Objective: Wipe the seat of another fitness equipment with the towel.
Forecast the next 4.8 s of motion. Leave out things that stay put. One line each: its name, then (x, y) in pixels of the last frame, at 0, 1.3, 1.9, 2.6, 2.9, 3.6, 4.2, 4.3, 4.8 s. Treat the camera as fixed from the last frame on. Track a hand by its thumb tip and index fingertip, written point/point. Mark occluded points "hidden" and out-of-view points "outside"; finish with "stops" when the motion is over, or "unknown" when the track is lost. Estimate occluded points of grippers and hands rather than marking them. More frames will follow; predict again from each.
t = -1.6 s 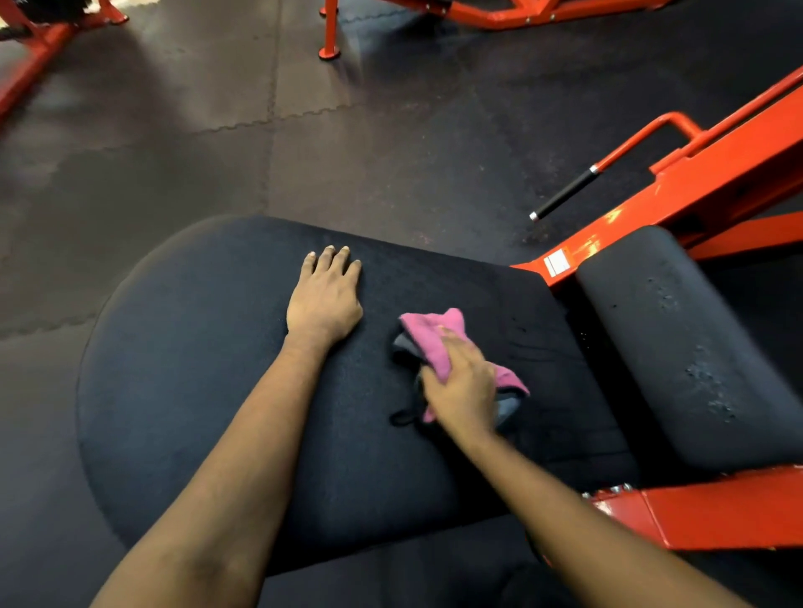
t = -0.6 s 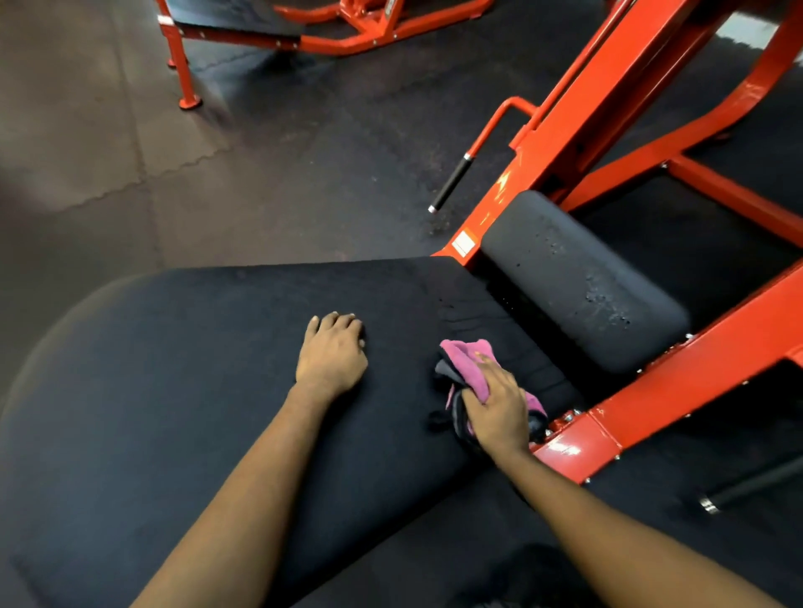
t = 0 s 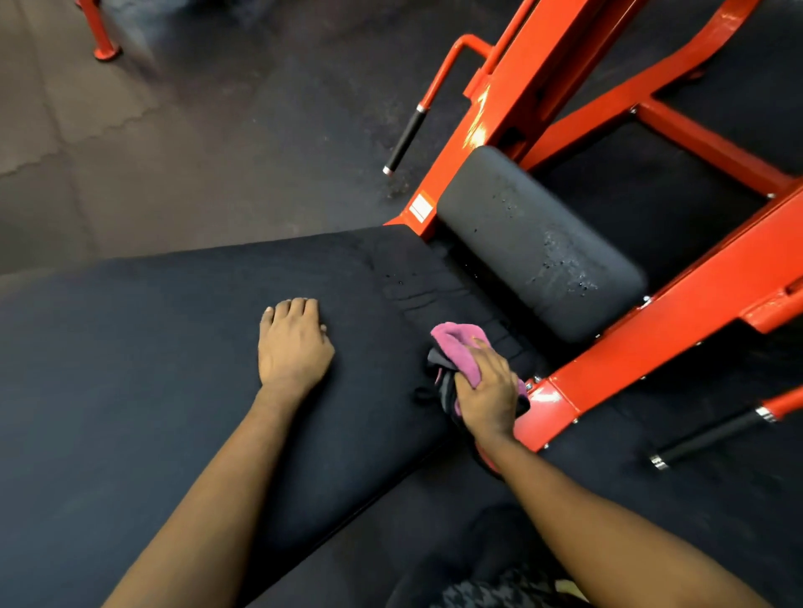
pink and gray towel: (470, 366) (506, 346) (432, 320) (409, 282) (430, 310) (456, 366) (490, 287) (445, 314) (408, 317)
left hand: (317, 326)/(311, 315) (348, 312)/(338, 293) (384, 316)/(409, 293) (337, 219)/(371, 202) (343, 238)/(378, 233) (349, 340)/(348, 324) (331, 319)/(338, 313) (320, 305)/(325, 298) (274, 254)/(257, 239)
right hand: (463, 373)/(463, 347) (511, 352)/(514, 339) (438, 306)/(437, 272) (468, 254)/(447, 239) (470, 296)/(465, 278) (436, 384)/(428, 354) (485, 307)/(473, 289) (438, 352)/(422, 322) (374, 337)/(377, 294)

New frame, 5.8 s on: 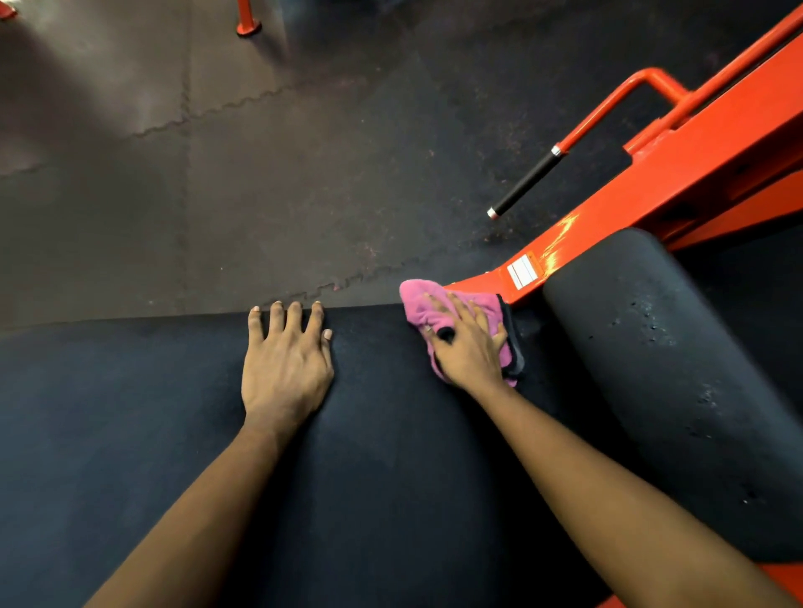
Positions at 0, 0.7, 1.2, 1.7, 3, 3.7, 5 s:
pink and gray towel: (458, 326) (556, 420) (473, 363) (534, 397) (528, 360) (515, 340) (586, 548)
left hand: (322, 330)/(306, 308) (320, 334)/(304, 311) (320, 334)/(305, 312) (321, 333)/(307, 312) (320, 332)/(304, 308) (319, 332)/(304, 308) (288, 482)/(298, 436)
right hand: (430, 325)/(443, 295) (537, 418)/(558, 419) (442, 385)/(447, 349) (486, 377)/(494, 366) (502, 349)/(508, 335) (497, 334)/(501, 317) (555, 565)/(559, 523)

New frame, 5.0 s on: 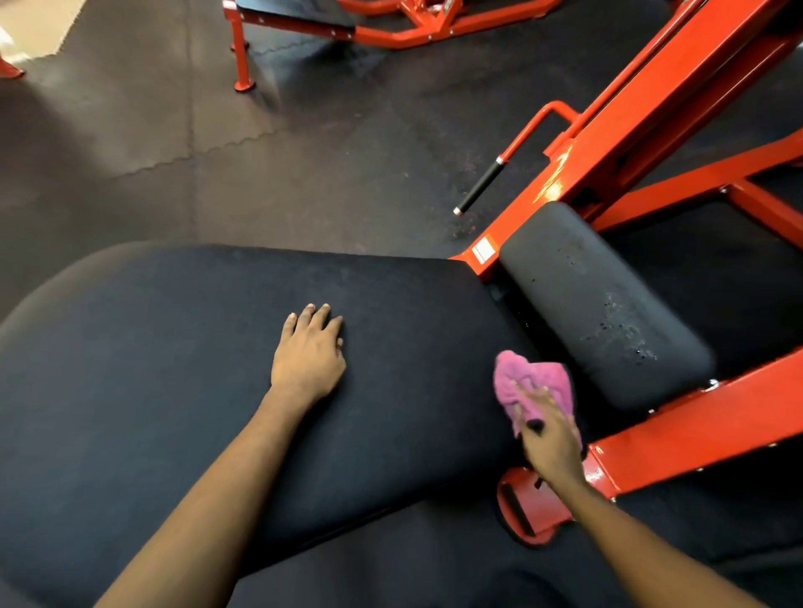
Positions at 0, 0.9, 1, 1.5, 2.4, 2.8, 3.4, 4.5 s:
pink and gray towel: (536, 394) (467, 341) (397, 338) (425, 291) (226, 255) (296, 264) (232, 276) (82, 529)
left hand: (333, 337)/(335, 316) (249, 341)/(257, 325) (224, 332)/(236, 314) (151, 311)/(172, 284) (62, 298)/(84, 278) (8, 360)/(12, 320) outside outside
right hand: (516, 407)/(518, 385) (433, 339)/(437, 327) (350, 369)/(347, 339) (388, 280)/(401, 280) (186, 288)/(183, 261) (260, 267)/(269, 241) (199, 288)/(183, 261) outside/(6, 557)

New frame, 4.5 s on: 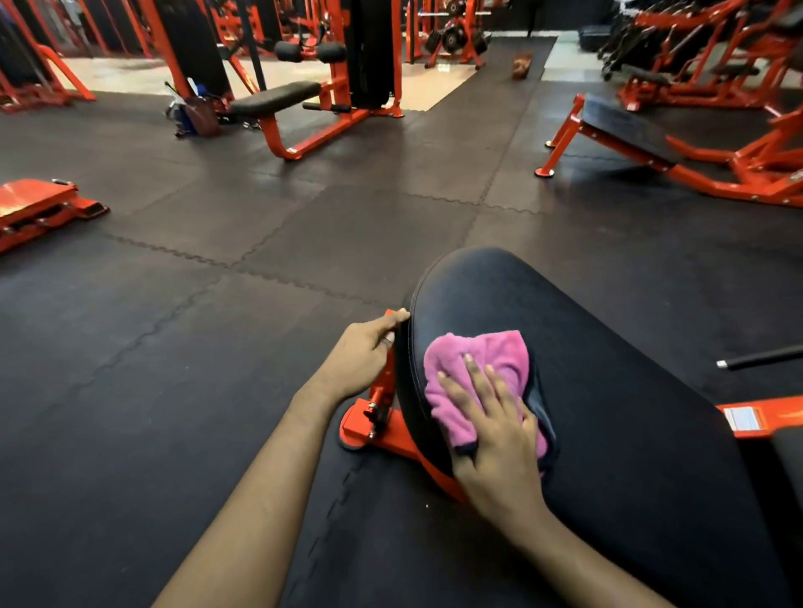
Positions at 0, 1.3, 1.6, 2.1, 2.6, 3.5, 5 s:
pink and gray towel: (483, 389) (628, 412) (545, 316) (638, 380) (733, 528) outside (777, 538)
left hand: (385, 337)/(404, 317) (459, 343)/(472, 336) (457, 312)/(463, 297) (467, 314)/(466, 296) (543, 387)/(545, 377) (660, 453)/(655, 431) (676, 438)/(668, 418)
right hand: (450, 430)/(442, 374) (592, 390)/(602, 374) (506, 316)/(508, 287) (589, 371)/(607, 361) (695, 510)/(720, 496) (779, 585)/(801, 579) (766, 520)/(769, 545)

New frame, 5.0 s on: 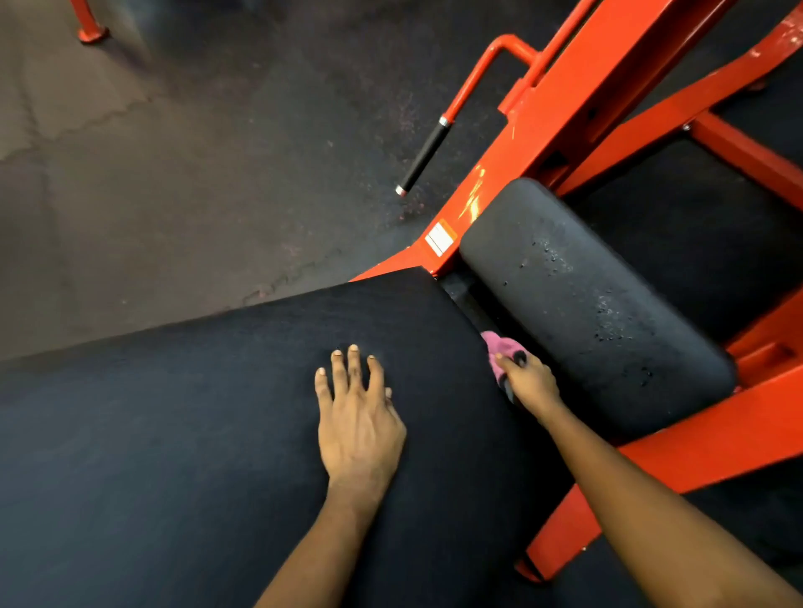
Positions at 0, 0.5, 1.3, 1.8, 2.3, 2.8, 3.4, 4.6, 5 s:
pink and gray towel: (506, 359) (447, 288) (385, 261) (358, 268) (285, 282) (224, 294) (14, 338) outside outside
left hand: (382, 393)/(367, 365) (311, 290)/(299, 303) (313, 286)/(305, 304) (310, 284)/(299, 289) (201, 312)/(194, 319) (40, 345)/(32, 353) outside outside outside
right hand: (492, 357)/(506, 363) (436, 276)/(446, 287) (376, 265)/(372, 265) (338, 274)/(333, 274) (272, 289)/(271, 296) (193, 305)/(203, 306) outside outside outside

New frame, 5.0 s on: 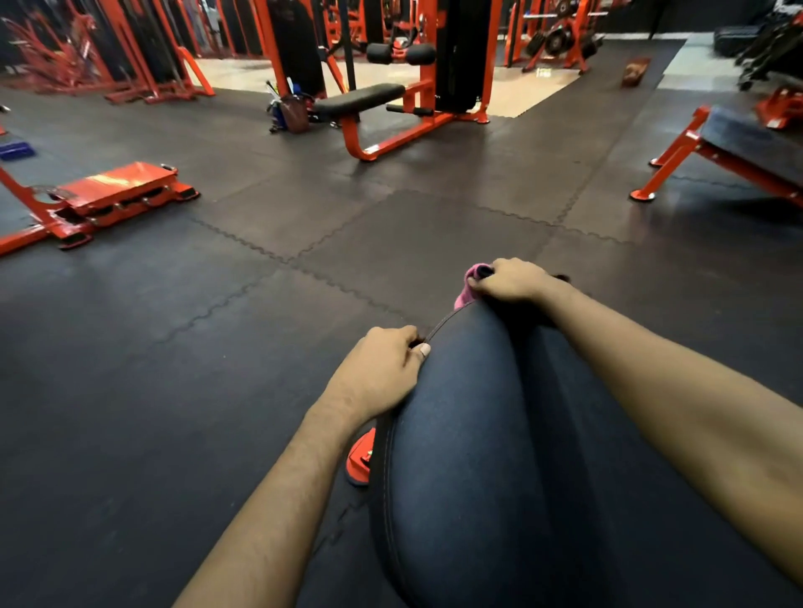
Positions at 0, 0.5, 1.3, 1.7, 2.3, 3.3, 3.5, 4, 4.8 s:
pink and gray towel: (479, 283) (445, 320) (417, 472) (435, 523) outside outside outside outside outside
left hand: (424, 343)/(417, 355) (336, 406)/(347, 403) (271, 586)/(298, 548) (322, 526)/(349, 502) (375, 514)/(381, 515) outside/(531, 597) outside outside outside
right hand: (468, 277)/(483, 290) (409, 316)/(429, 329) (357, 543)/(348, 488) (380, 606)/(370, 544) outside outside outside outside outside

